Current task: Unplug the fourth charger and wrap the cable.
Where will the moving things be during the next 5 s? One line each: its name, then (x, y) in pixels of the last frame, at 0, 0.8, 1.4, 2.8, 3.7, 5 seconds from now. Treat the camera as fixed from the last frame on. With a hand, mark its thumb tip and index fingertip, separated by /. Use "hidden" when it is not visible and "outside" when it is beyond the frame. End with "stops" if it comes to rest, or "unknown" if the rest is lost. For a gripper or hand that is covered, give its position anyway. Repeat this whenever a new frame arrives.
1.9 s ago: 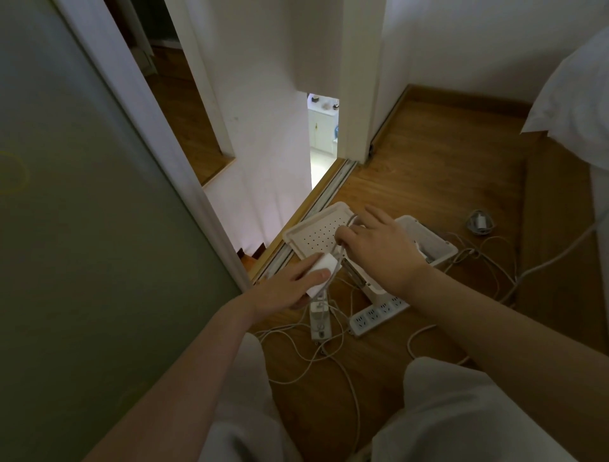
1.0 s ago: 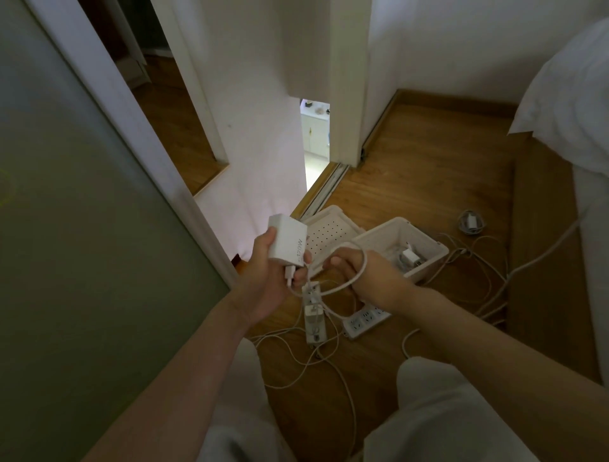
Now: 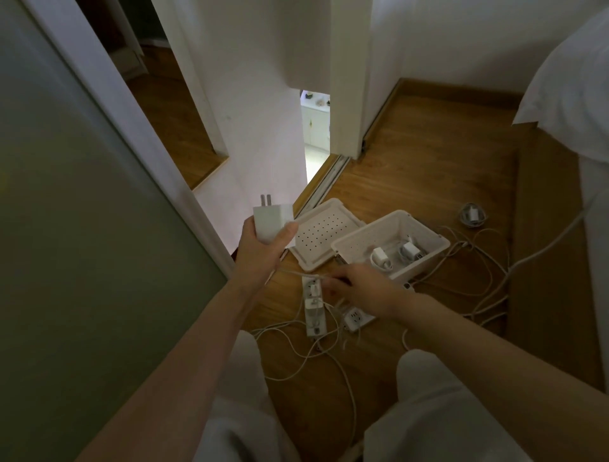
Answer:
large white charger with cable: (273, 222) (327, 267) (309, 258) (277, 229) (337, 260) (325, 252)
left hand: (294, 221)/(274, 212) (332, 268)/(332, 253) (308, 260)/(301, 243) (283, 238)/(263, 223) (330, 268)/(340, 244) (329, 263)/(323, 242)
right hand: (321, 279)/(327, 294) (343, 221)/(334, 221) (326, 231)/(321, 234) (306, 282)/(309, 291) (360, 231)/(356, 247) (327, 301)/(331, 315)

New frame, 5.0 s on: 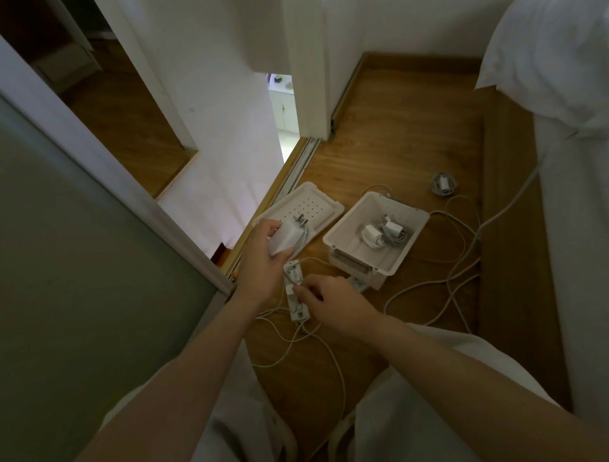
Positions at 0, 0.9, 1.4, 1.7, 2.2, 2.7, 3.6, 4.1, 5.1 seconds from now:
large white charger with cable: (287, 236) (314, 272) (309, 275) (307, 258) (324, 266) (276, 213) (305, 265) (321, 248) (269, 232)
left hand: (294, 247)/(284, 226) (308, 281)/(314, 262) (300, 284)/(307, 262) (300, 272)/(302, 248) (312, 279)/(317, 255) (285, 233)/(272, 212) (299, 273)/(304, 254) (314, 267)/(315, 235) (279, 239)/(259, 220)
right hand: (293, 284)/(300, 297) (336, 246)/(338, 253) (346, 233)/(342, 246) (362, 219)/(353, 230) (341, 231)/(337, 243) (303, 290)/(299, 300) (335, 230)/(334, 237) (334, 236)/(326, 251) (313, 255)/(313, 266)

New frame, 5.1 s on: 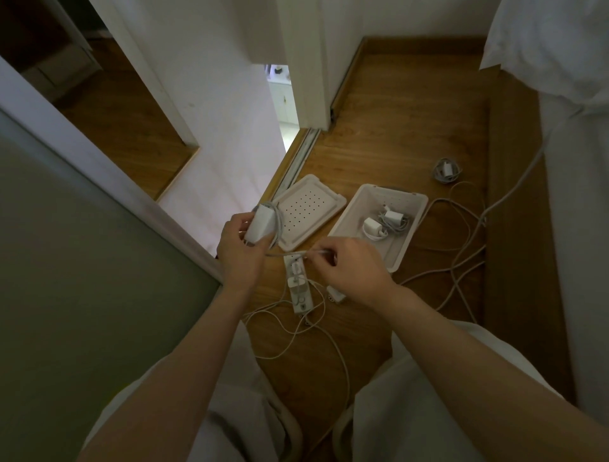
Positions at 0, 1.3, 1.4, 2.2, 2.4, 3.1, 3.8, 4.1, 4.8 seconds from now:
large white charger with cable: (264, 225) (277, 203) (272, 208) (293, 262) (298, 257) (296, 221) (284, 242) (300, 264) (314, 236)
left hand: (274, 232)/(253, 213) (286, 222)/(274, 199) (280, 219)/(261, 202) (294, 266)/(293, 248) (292, 265)/(296, 245) (296, 235)/(291, 217) (281, 247)/(280, 230) (296, 265)/(299, 250) (307, 244)/(317, 227)
right hand: (307, 247)/(308, 258) (299, 269)/(292, 278) (294, 277)/(287, 280) (329, 236)/(329, 243) (334, 227)/(331, 239) (302, 278)/(299, 274) (303, 270)/(297, 264) (332, 251)/(324, 249) (326, 226)/(314, 230)

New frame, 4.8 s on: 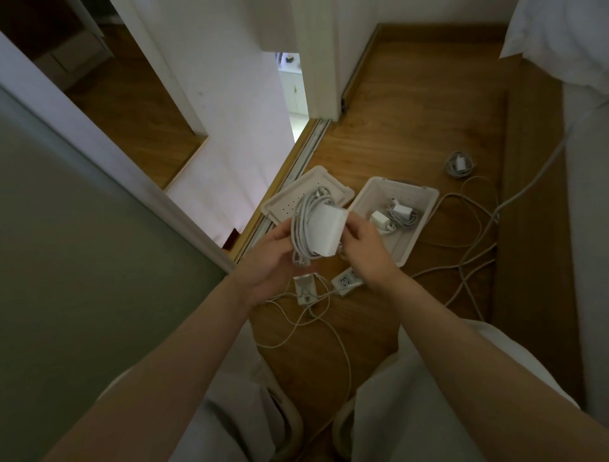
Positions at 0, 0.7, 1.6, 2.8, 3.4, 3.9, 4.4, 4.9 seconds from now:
large white charger with cable: (319, 228) (292, 212) (288, 228) (303, 234) (285, 243) (289, 248) (288, 243) (294, 241)
left hand: (311, 236)/(322, 219) (299, 225)/(300, 212) (291, 230)/(282, 213) (316, 225)/(297, 206) (291, 227)/(288, 224) (292, 228)/(301, 233) (290, 220)/(304, 226) (295, 218)/(310, 223)
right hand: (332, 218)/(319, 222) (318, 248)/(316, 270) (309, 252)/(298, 227) (315, 231)/(314, 243) (354, 244)/(349, 249) (335, 246)/(332, 241) (345, 241)/(341, 237) (338, 246)/(337, 242)

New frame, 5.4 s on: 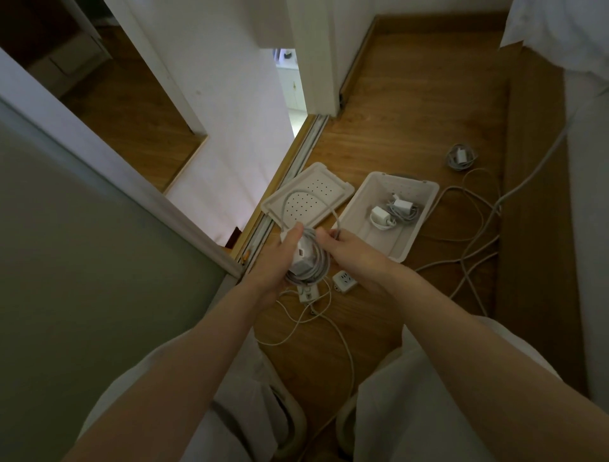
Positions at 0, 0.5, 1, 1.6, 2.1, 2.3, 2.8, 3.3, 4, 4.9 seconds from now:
large white charger with cable: (305, 255) (296, 255) (292, 251) (282, 240) (290, 241) (292, 243) (291, 242) (292, 244) (302, 239) (327, 224)
left hand: (307, 220)/(319, 229) (291, 225)/(307, 237) (296, 217)/(295, 230) (279, 211)/(292, 218) (287, 211)/(309, 218) (289, 213)/(309, 220) (286, 211)/(300, 216) (288, 214)/(294, 218) (299, 215)/(298, 217) (327, 200)/(320, 202)
right hand: (311, 231)/(309, 241) (296, 255)/(297, 246) (309, 235)/(306, 226) (350, 216)/(343, 223) (317, 229)/(309, 238) (314, 233)/(308, 250) (312, 254)/(298, 255) (316, 218)/(304, 230) (314, 237)/(314, 211) (403, 162)/(401, 165)

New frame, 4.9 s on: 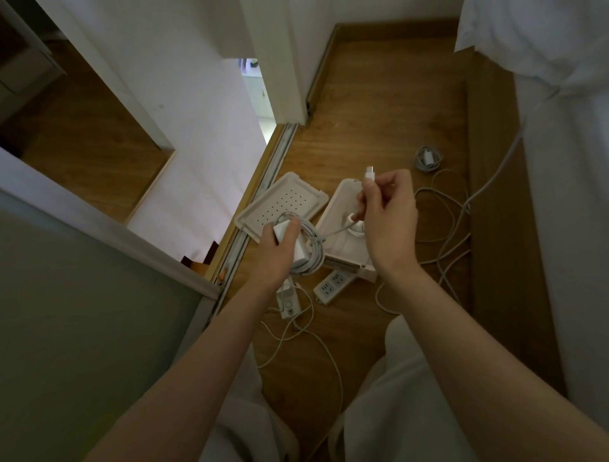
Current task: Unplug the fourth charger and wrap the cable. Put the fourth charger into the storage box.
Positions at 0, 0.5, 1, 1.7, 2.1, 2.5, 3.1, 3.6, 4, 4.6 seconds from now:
large white charger with cable: (298, 244) (311, 220) (319, 219) (365, 231) (351, 212) (339, 215) (338, 169) stops
white plastic storage box: (352, 229) (352, 229) (352, 229) (356, 221) (352, 199) (351, 202) (344, 192) (343, 174) (352, 159) (353, 157)
small white charger with coiled grey cable: (428, 158) (428, 158) (428, 158) (428, 158) (428, 158) (428, 158) (428, 158) (428, 158) (428, 158) (416, 175)
left hand: (296, 218)/(290, 219) (320, 203)/(299, 202) (317, 194)/(310, 197) (331, 263)/(340, 251) (307, 209)/(317, 206) (305, 229)/(316, 224) (301, 203)/(308, 198) (356, 193)/(367, 185) (362, 176)/(371, 170) (361, 176)/(370, 171)
right hand: (369, 177)/(366, 180) (321, 236)/(321, 205) (324, 194)/(332, 205) (357, 238)/(373, 221) (346, 218)/(358, 201) (343, 216)/(347, 208) (359, 211)/(358, 209) (409, 180)/(410, 171) (416, 181)/(419, 160) (409, 182)/(416, 178)

